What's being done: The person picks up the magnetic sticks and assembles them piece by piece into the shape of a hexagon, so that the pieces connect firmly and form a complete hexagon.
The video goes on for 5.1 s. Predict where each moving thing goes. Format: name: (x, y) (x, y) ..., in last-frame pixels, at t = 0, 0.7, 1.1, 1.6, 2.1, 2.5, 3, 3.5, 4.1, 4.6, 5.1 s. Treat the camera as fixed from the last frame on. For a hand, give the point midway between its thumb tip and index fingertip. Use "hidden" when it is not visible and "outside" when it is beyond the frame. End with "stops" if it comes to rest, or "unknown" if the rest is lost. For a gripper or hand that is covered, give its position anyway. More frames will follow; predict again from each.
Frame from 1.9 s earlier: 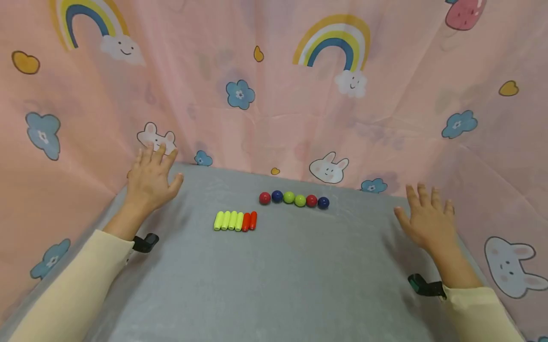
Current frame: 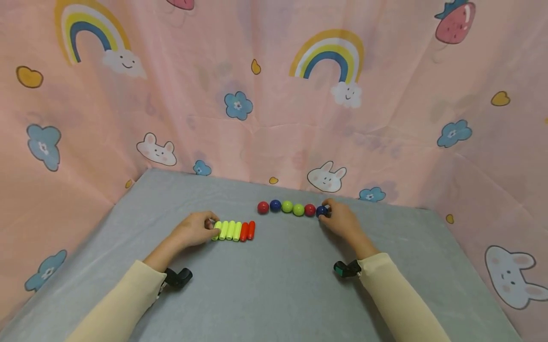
blue magnetic ball: (322, 212) (322, 218) (322, 230) (317, 237) (310, 242) (305, 246) (302, 246) (301, 247) (308, 247) (314, 245) (314, 246)
neon yellow magnetic stick: (217, 230) (215, 224) (220, 220) (249, 229) (273, 240) (281, 244) (284, 246) (286, 247) (291, 247) (297, 243) (297, 243)
left hand: (228, 226) (227, 222) (235, 217) (263, 228) (286, 240) (294, 244) (297, 246) (297, 247) (292, 240) (277, 205) (274, 205)
right hand: (328, 210) (328, 219) (327, 229) (322, 237) (316, 241) (310, 245) (308, 246) (306, 247) (310, 247) (318, 245) (317, 246)

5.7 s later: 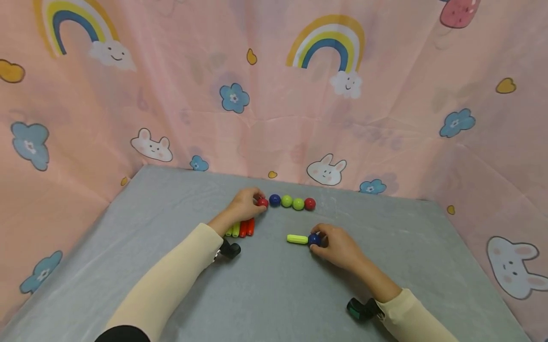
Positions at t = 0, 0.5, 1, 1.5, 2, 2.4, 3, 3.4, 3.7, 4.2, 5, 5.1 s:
red magnetic ball: (263, 203) (265, 216) (275, 233) (279, 236) (282, 235) (286, 237) (291, 234) (291, 233) stops
red magnetic stick: (251, 227) (251, 227) (251, 227) (251, 227) (251, 227) (251, 227) (251, 227) (251, 224) (250, 225) (257, 222) (277, 235) (280, 237)
left hand: (274, 203) (276, 217) (286, 232) (290, 235) (294, 235) (293, 232) (271, 219) (263, 224) (262, 225) (269, 224) (288, 235) (290, 237)
right hand: (318, 240) (318, 240) (317, 239) (317, 239) (312, 240) (306, 239) (310, 239) stops

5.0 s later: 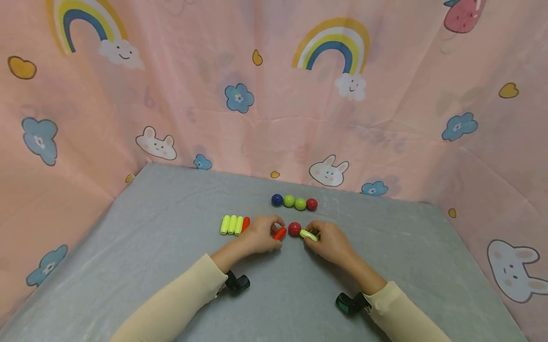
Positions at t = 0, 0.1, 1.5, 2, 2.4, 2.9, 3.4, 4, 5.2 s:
blue magnetic ball: hidden hidden (327, 252) (328, 253) (329, 254) (327, 256) (322, 260) (318, 260) (325, 265)
neon yellow magnetic stick: (309, 235) (309, 235) hidden hidden (320, 244) (320, 245) (320, 247) (317, 246) (322, 252)
red magnetic ball: (295, 229) (295, 229) (300, 227) (306, 225) (309, 225) (312, 225) (315, 227) (316, 227) hidden
red magnetic stick: (280, 234) (283, 236) (288, 232) (291, 230) (295, 228) (298, 225) (300, 225) (300, 224) (303, 228)
blue magnetic ball: (277, 199) (277, 199) (277, 199) (277, 199) (277, 199) (277, 199) (274, 204) (283, 221) (288, 225)
left hand: (290, 235) (292, 236) (297, 232) (291, 213) (287, 197) (288, 199) (286, 203) (294, 221) (278, 226)
right hand: (313, 236) (313, 236) (302, 227) (306, 227) (309, 226) (313, 226) (314, 226) (314, 225) (308, 229)

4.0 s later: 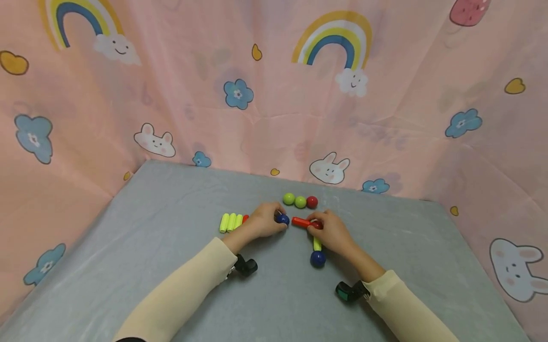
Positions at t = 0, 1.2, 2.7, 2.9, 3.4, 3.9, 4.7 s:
blue magnetic ball: (318, 258) (325, 264) (317, 267) (317, 267) (317, 267) (305, 270) (306, 272)
neon yellow magnetic stick: (317, 244) (323, 251) (319, 253) (319, 253) (319, 253) (313, 255) (315, 256)
blue magnetic ball: (283, 219) (288, 224) (292, 222) (291, 221) (291, 221) (293, 221) (297, 222)
red magnetic stick: (246, 219) hidden (251, 224) (256, 225) (267, 226) (278, 228) (286, 227)
left hand: (294, 219) (278, 224) (262, 224) (268, 226) (280, 226) (289, 227) (296, 225)

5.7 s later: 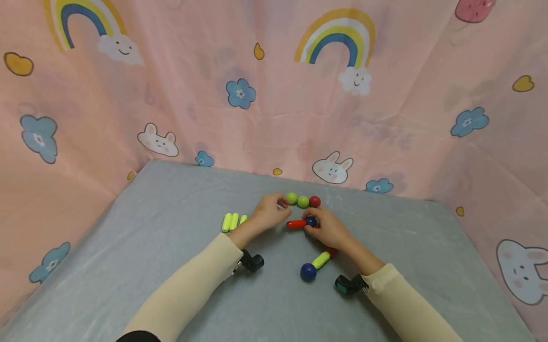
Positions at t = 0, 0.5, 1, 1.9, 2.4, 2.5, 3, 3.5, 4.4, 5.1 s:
blue magnetic ball: (308, 272) (308, 272) (308, 272) (308, 272) (308, 272) (307, 273) (305, 272) (301, 269) (298, 270) (287, 264)
neon yellow magnetic stick: (321, 260) (321, 260) (321, 260) (321, 260) (321, 260) (323, 265) (322, 265) (319, 266) (317, 269) (306, 268)
red magnetic ball: (332, 252) (332, 252) (332, 252) (332, 252) (332, 252) (336, 259) (336, 261) (336, 263) (335, 268) (325, 272)
blue magnetic ball: (310, 221) (317, 222) (318, 223) (320, 224) (319, 225) (317, 226) (317, 225) (322, 225) (324, 227) (325, 230)
red magnetic stick: (296, 223) (301, 224) (302, 225) (304, 225) (303, 225) (303, 225) (305, 224) (311, 224) (312, 226) (314, 228)
green magnetic ball: (291, 198) (291, 197) (291, 198) (288, 220) (287, 223) (288, 224) (290, 222) (295, 220) (297, 221) (300, 219)
neon yellow magnetic stick: (243, 220) (243, 220) (243, 220) (243, 220) (243, 220) (243, 220) (243, 221) (243, 221) (253, 225) (283, 226)
left hand: (297, 207) (300, 195) (301, 196) (299, 219) (298, 222) (298, 223) (272, 216) (252, 225) (262, 226) (292, 227)
right hand: (312, 223) (317, 224) (318, 224) (320, 226) (315, 226) (312, 226) (313, 225) (318, 226) (319, 227) (322, 230)

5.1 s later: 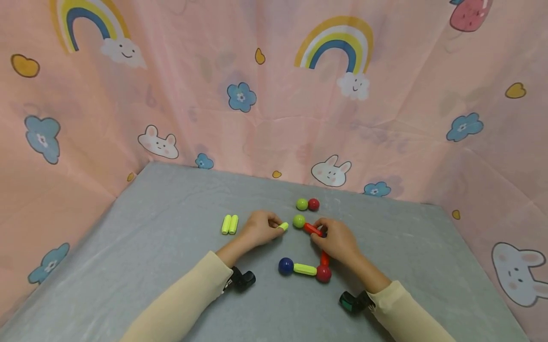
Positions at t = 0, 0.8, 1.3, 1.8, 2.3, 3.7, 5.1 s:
red magnetic ball: (324, 274) (324, 276) (325, 280) (325, 281) (321, 283) (319, 286) (317, 289)
red magnetic stick: (325, 258) (326, 261) (330, 264) (331, 265) (330, 268) (329, 271) (331, 278)
blue magnetic ball: (324, 232) hidden hidden hidden (338, 256) (338, 259) (344, 269)
red magnetic stick: (313, 230) (312, 231) (315, 230) hidden hidden hidden (340, 257)
green magnetic ball: (299, 221) (301, 224) (308, 224) (313, 225) (318, 226) (321, 229) hidden
neon yellow magnetic stick: (283, 227) (292, 228) (296, 229) (300, 229) (303, 226) (307, 227) (318, 229)
green magnetic ball: (301, 204) (301, 204) (301, 204) (301, 204) (301, 203) (291, 225) (303, 225)
left hand: (291, 228) (299, 227) (304, 221) (305, 205) (308, 203) (300, 224) (290, 208)
right hand: (320, 232) (314, 228) (311, 225) (316, 226) (319, 226) (322, 229) (322, 230)

